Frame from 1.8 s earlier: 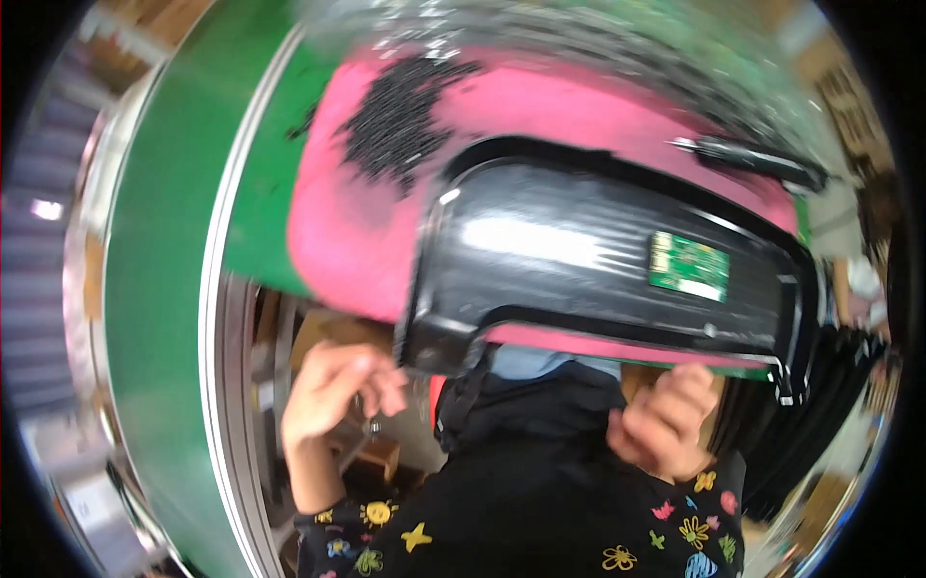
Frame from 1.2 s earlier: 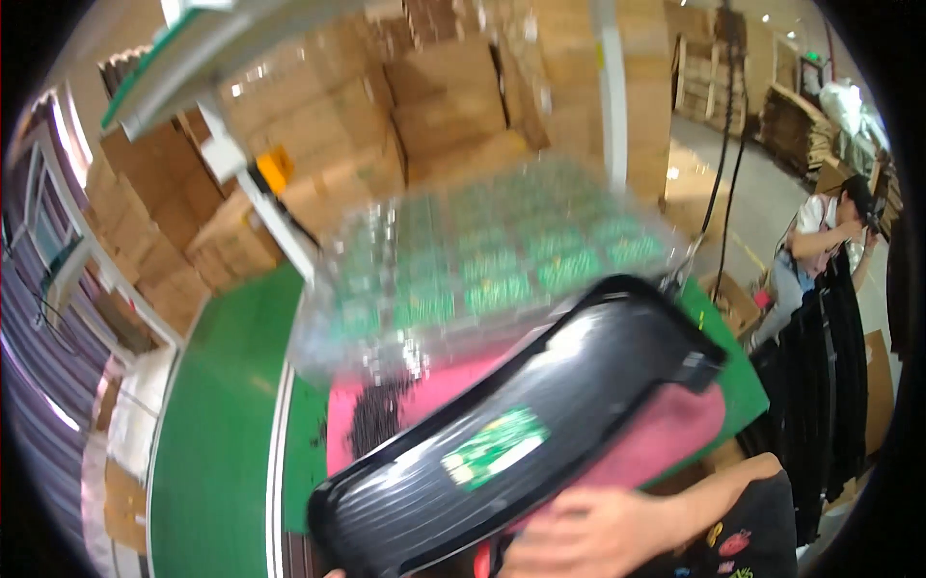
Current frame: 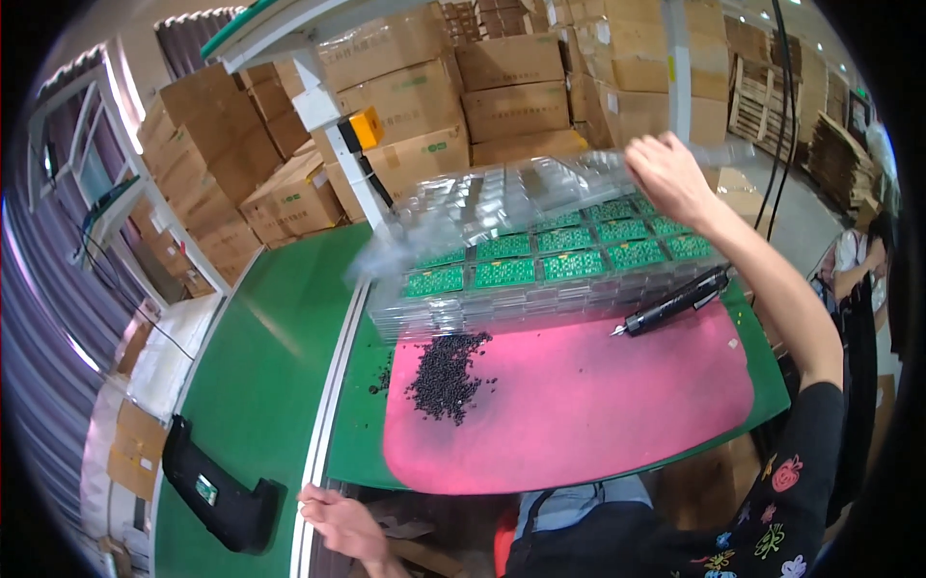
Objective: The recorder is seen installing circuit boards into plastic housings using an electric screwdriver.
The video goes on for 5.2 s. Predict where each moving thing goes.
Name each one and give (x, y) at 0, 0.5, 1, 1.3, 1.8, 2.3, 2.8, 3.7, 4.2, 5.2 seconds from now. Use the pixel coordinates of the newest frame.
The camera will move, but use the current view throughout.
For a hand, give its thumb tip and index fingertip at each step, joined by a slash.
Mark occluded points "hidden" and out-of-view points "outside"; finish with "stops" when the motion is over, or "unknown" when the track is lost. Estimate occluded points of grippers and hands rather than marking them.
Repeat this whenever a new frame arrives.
clear plastic tray: (528, 199) (434, 48) hidden hidden hidden hidden hidden hidden hidden hidden
black plastic housing: hidden hidden hidden hidden (832, 433) (832, 433) (838, 408) (658, 417) (609, 414) (610, 424)
green circuit board: (573, 264) (573, 264) (573, 264) (573, 264) (573, 264) (573, 264) (573, 264) (573, 264) (559, 267) (657, 340)
left hand: (327, 531)/(315, 508) outside (704, 464)/(691, 462) (736, 526)/(735, 509) (711, 456)/(691, 474) (583, 467)/(596, 435) (554, 464)/(544, 447) (576, 371)/(571, 348) (549, 381)/(537, 370) (617, 385)/(618, 327)
right hand: (634, 174)/(632, 165) (702, 38)/(719, 21) unknown

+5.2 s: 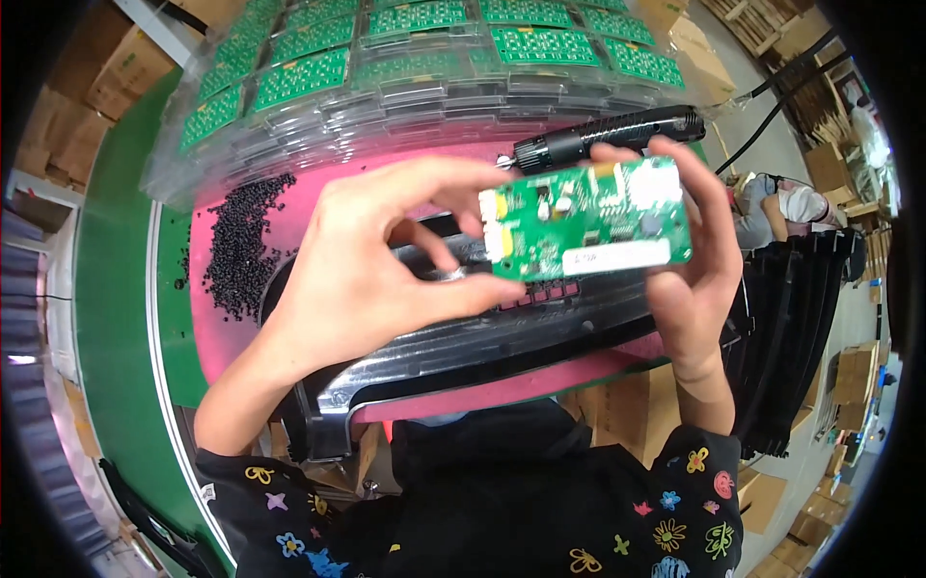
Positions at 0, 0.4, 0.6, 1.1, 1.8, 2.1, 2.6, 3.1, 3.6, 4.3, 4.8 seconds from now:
green circuit board: (584, 220) (533, 286) stops
black electric screwdriver: (605, 139) (605, 139) (605, 139) (605, 139) (618, 141) (590, 80) (644, 137) (722, 260) (694, 281) (723, 210) (717, 197)
pinch of small black screws: hidden hidden hidden hidden hidden (254, 221) (457, 232) (506, 255) (513, 283) hidden hidden
left hand: (493, 290)/(502, 174) (478, 329)/(482, 264) (476, 328)/(480, 264) (477, 325)/(479, 260) (254, 235)/(254, 216) (248, 226)/(247, 210) (433, 240)/(437, 215) (484, 262)/(491, 249) (484, 289)/(487, 267) (461, 280)/(462, 264) (474, 313)/(473, 294)
right hand: (637, 272)/(657, 129) (586, 309)/(581, 242) (583, 305)/(578, 241) (584, 305)/(575, 242) (684, 150)/(686, 101) (612, 69)/(656, 18) (778, 86)/(686, 24) (878, 300)/(835, 216) (857, 361)/(819, 244) (819, 235)/(719, 161) (782, 208)/(682, 158)

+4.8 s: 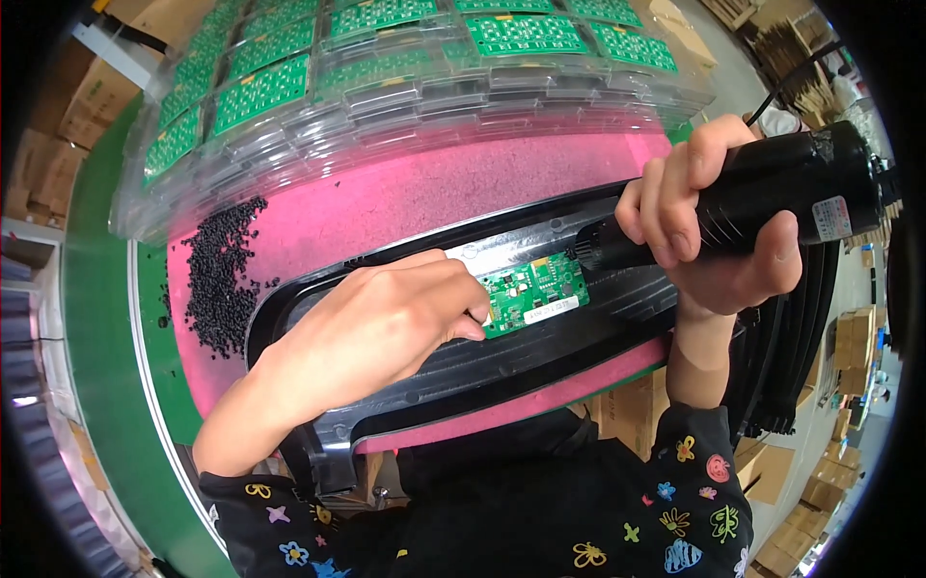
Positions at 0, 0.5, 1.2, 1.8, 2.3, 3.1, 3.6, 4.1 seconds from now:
black electric screwdriver: (731, 202) (722, 177) (704, 394) (662, 374) (639, 260) (605, 234) (677, 333) (643, 364)
left hand: (471, 333)/(469, 315) (461, 340)/(451, 331) (482, 328)/(479, 306) (475, 299)/(478, 284) (448, 250)/(453, 244) (459, 278)/(464, 258) (485, 309)/(479, 288) (474, 299)/(461, 287)
right hand: (809, 229)/(698, 164) (761, 213)/(652, 156) unknown

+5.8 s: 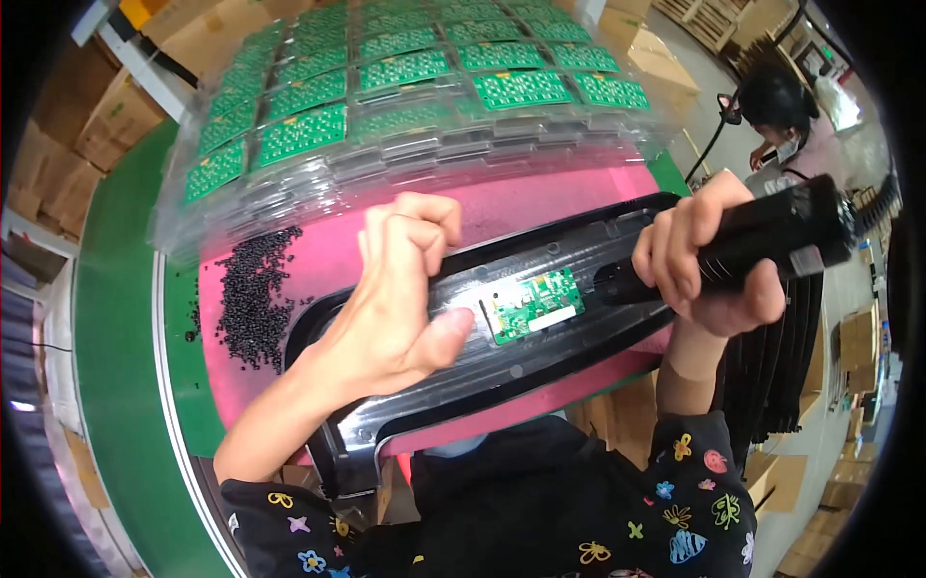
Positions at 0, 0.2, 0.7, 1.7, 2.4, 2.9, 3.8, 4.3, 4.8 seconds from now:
black plastic housing: (499, 321) (499, 321) (499, 321) (498, 329) (99, 450) (140, 498) stops
green circuit board: (532, 306) (532, 306) (532, 306) (523, 318) hidden hidden hidden hidden (143, 510)
black electric screwdriver: (723, 246) (704, 238) (711, 243) (599, 168) stops
black plastic housing: hidden hidden hidden hidden hidden hidden (793, 315) (581, 339) (520, 313)
left hand: (477, 316)/(445, 258) (444, 289)/(433, 253) (498, 293)/(490, 262) (313, 354)/(297, 347) (135, 501)/(133, 481) (137, 432)/(120, 425) (175, 330)/(143, 297) (424, 309)/(423, 250) (387, 271)/(374, 262)
right hand: (783, 276)/(707, 223) (748, 257)/(677, 220) (716, 274)/(672, 231) (774, 321)/(812, 298) (604, 301)/(610, 288) (600, 314)/(616, 294) (783, 332)/(796, 320) (607, 411)/(578, 401) (554, 104)/(517, 51)

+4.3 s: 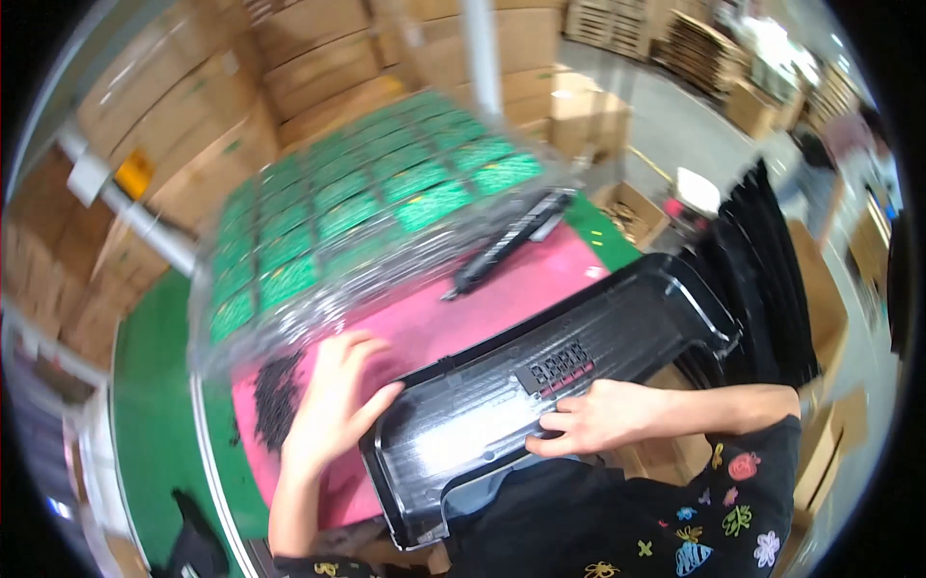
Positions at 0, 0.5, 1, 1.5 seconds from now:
black plastic housing: (543, 383) (476, 378) (461, 396) (461, 396)
green circuit board: (434, 205) (426, 203) (389, 268) (479, 362)
left hand: (389, 393)/(375, 352) (360, 372)/(349, 368) (387, 394)/(349, 328) (449, 404)/(436, 358)
right hand: (569, 435)/(535, 434) (449, 204)/(408, 172) (398, 318)/(361, 198) (521, 369)/(502, 316)

